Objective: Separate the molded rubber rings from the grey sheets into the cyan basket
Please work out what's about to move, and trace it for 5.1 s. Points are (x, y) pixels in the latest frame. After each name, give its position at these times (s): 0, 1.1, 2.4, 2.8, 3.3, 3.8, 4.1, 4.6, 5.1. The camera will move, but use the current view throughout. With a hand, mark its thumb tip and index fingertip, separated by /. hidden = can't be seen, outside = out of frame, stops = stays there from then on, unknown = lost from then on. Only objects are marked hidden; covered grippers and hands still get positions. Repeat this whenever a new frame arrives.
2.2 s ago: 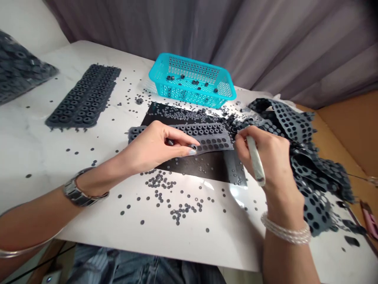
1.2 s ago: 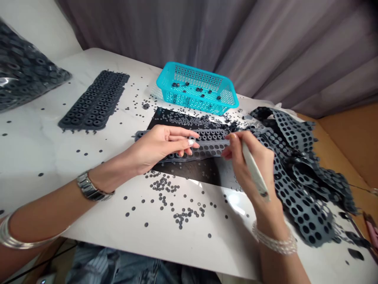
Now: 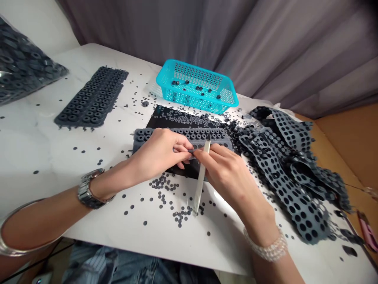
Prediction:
white tape-wrapped craft knife: (202, 175) (202, 174) (233, 178) (229, 176) (273, 150) (272, 154) (280, 156) (220, 150) (214, 148)
small black rubber ring: (191, 151) (194, 152) (201, 143) (203, 144) (179, 141) hidden hidden hidden hidden
left hand: (194, 154)/(196, 154) (194, 154)/(197, 157) (200, 144)/(202, 142) (201, 145)/(204, 143) (177, 118)/(195, 126) (208, 19)/(201, 32) (211, 53)/(205, 56) (179, 154)/(182, 150) (182, 148)/(180, 153)
right hand: (205, 157)/(197, 163) (204, 158)/(197, 161) (205, 150)/(203, 147) (205, 150)/(202, 145) (269, 135)/(275, 136) (274, 128)/(263, 141) (267, 129)/(251, 130) (195, 143)/(193, 157) (192, 146)/(191, 159)

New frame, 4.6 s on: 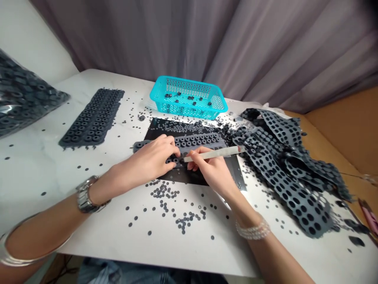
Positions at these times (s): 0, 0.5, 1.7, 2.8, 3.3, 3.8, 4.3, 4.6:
white tape-wrapped craft knife: (214, 154) (208, 153) (205, 150) (205, 152) (200, 153) (211, 171) (202, 171) (199, 173)
small bunch of black rubber rings: hidden hidden hidden hidden (172, 152) (175, 144) (181, 150) (180, 152)
left hand: (176, 161)/(180, 158) (178, 156)/(177, 160) (173, 135)/(173, 136) (167, 158)/(171, 156) (172, 149)/(172, 150) (177, 142)/(179, 143) (185, 148)/(176, 157) (185, 145)/(177, 158)
right hand: (190, 150)/(190, 163) (188, 153)/(188, 165) (185, 149)/(185, 160) (181, 150)/(181, 162) (180, 152)/(181, 163) (192, 141)/(185, 145) (187, 153)/(179, 150) (189, 156)/(179, 152)

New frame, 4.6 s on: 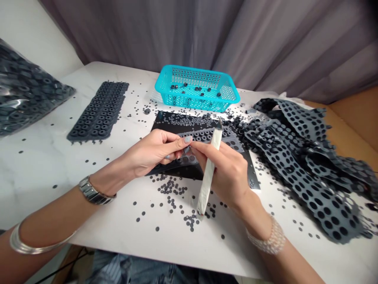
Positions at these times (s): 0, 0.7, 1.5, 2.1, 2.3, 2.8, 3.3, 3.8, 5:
white tape-wrapped craft knife: (210, 170) (223, 157) (245, 149) (223, 175) (224, 177) (231, 170) (234, 167) (235, 167) (326, 147)
left hand: (194, 140)/(185, 154) (189, 134)/(188, 146) (189, 138)/(189, 139) (193, 140)/(186, 145) (194, 141)/(186, 147) (199, 141)/(187, 146) (195, 140)/(186, 145) (196, 140)/(186, 144) (190, 133)/(195, 137)
right hand: (198, 152)/(188, 147) (215, 141)/(212, 140) (236, 130)/(233, 132) (193, 152)/(195, 148) (190, 151)/(193, 150) (192, 148)/(191, 151) (197, 144)/(194, 151) (192, 148)/(193, 151) (272, 124)/(264, 142)

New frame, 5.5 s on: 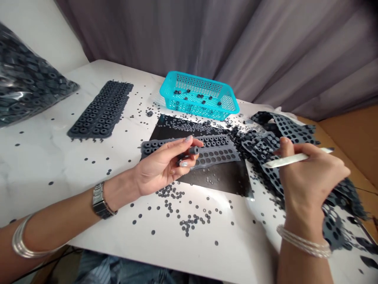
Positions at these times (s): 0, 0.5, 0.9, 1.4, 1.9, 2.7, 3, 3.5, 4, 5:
white tape-wrapped craft knife: (295, 159) (265, 157) (234, 191) (224, 188) (235, 167) (225, 170) (232, 171) (225, 178) (222, 181) (226, 187)
small bunch of black rubber rings: (193, 151) (190, 155) (192, 155) (195, 161) (163, 146) hidden hidden hidden hidden hidden
left hand: (194, 139)/(201, 145) (194, 146)/(205, 146) (196, 150)/(205, 148) (198, 150)/(205, 152) (178, 140)/(184, 135) (178, 166)/(183, 162) (176, 164)/(180, 162) stops
right hand: (283, 141)/(283, 149) (254, 139)/(251, 142) (207, 154)/(205, 165) (205, 157)/(202, 165) (209, 147)/(198, 148) (193, 160)/(191, 168) (199, 158)/(198, 166) (194, 164)/(190, 167) (189, 170)/(184, 168) (196, 162)/(188, 160)

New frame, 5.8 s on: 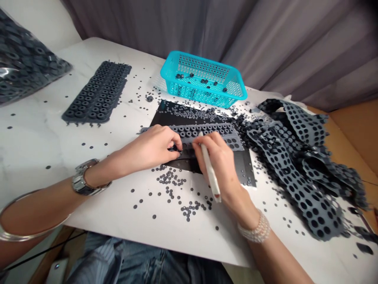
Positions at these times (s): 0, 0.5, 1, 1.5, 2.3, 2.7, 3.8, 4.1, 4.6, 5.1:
white tape-wrapped craft knife: (210, 170) (234, 157) (223, 161) (247, 165) (243, 139) (228, 150) (226, 142) (214, 143) (210, 143) (213, 140)
grey molded rubber sheet, partly stripped: (192, 140) (190, 141) (191, 140) (192, 142) (193, 132) stops
small bunch of black rubber rings: hidden hidden hidden (163, 123) hidden hidden (161, 119) (160, 122) (155, 115) (150, 108)
left hand: (176, 151)/(180, 150) (177, 152)/(181, 149) (179, 152)/(181, 151) (176, 115)/(177, 114) (175, 124)/(183, 130) (171, 146)/(179, 139) (162, 111)/(162, 105) (175, 111)/(169, 113) (178, 141)/(181, 140) (165, 101)/(165, 103)
right hand: (198, 142)/(192, 144) (206, 145)/(202, 146) (194, 153)/(190, 156) (206, 138)/(196, 143) (223, 116)/(215, 112) (195, 141)/(188, 145) (196, 133)/(187, 138) (188, 135)/(181, 140) (187, 136)/(180, 143) (190, 133)/(183, 139)

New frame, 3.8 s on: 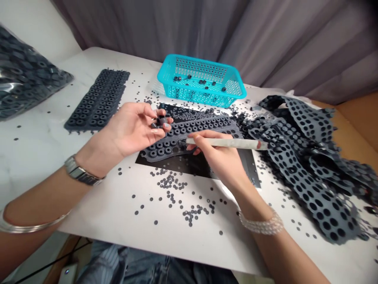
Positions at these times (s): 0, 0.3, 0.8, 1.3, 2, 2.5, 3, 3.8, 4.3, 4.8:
white tape-wrapped craft knife: (226, 143) (213, 145) (209, 144) (212, 141) (247, 136) (249, 135) (242, 138) (209, 144) (201, 149) (208, 144)
small bunch of black rubber rings: (158, 123) (157, 127) (152, 120) (146, 113) (158, 121) (160, 122) hidden hidden hidden hidden
small black rubber ring: hidden hidden hidden hidden hidden hidden hidden hidden (168, 143) (153, 103)
left hand: (159, 116)/(158, 109) (172, 115)/(166, 117) (176, 144)/(180, 143) (161, 106)/(161, 107) (162, 107)/(177, 105) (155, 106)/(174, 110) outside/(184, 16) (166, 143)/(170, 139) (166, 143)/(167, 145) (154, 100)/(157, 96)
right hand: (194, 136)/(186, 141) (186, 137)/(180, 143) (185, 138)/(179, 146) (188, 135)/(182, 142) (213, 126)/(206, 127) (216, 125)/(208, 127) (218, 128)/(209, 131) (182, 137)/(180, 145) (177, 141)/(175, 151) (180, 136)/(178, 144)

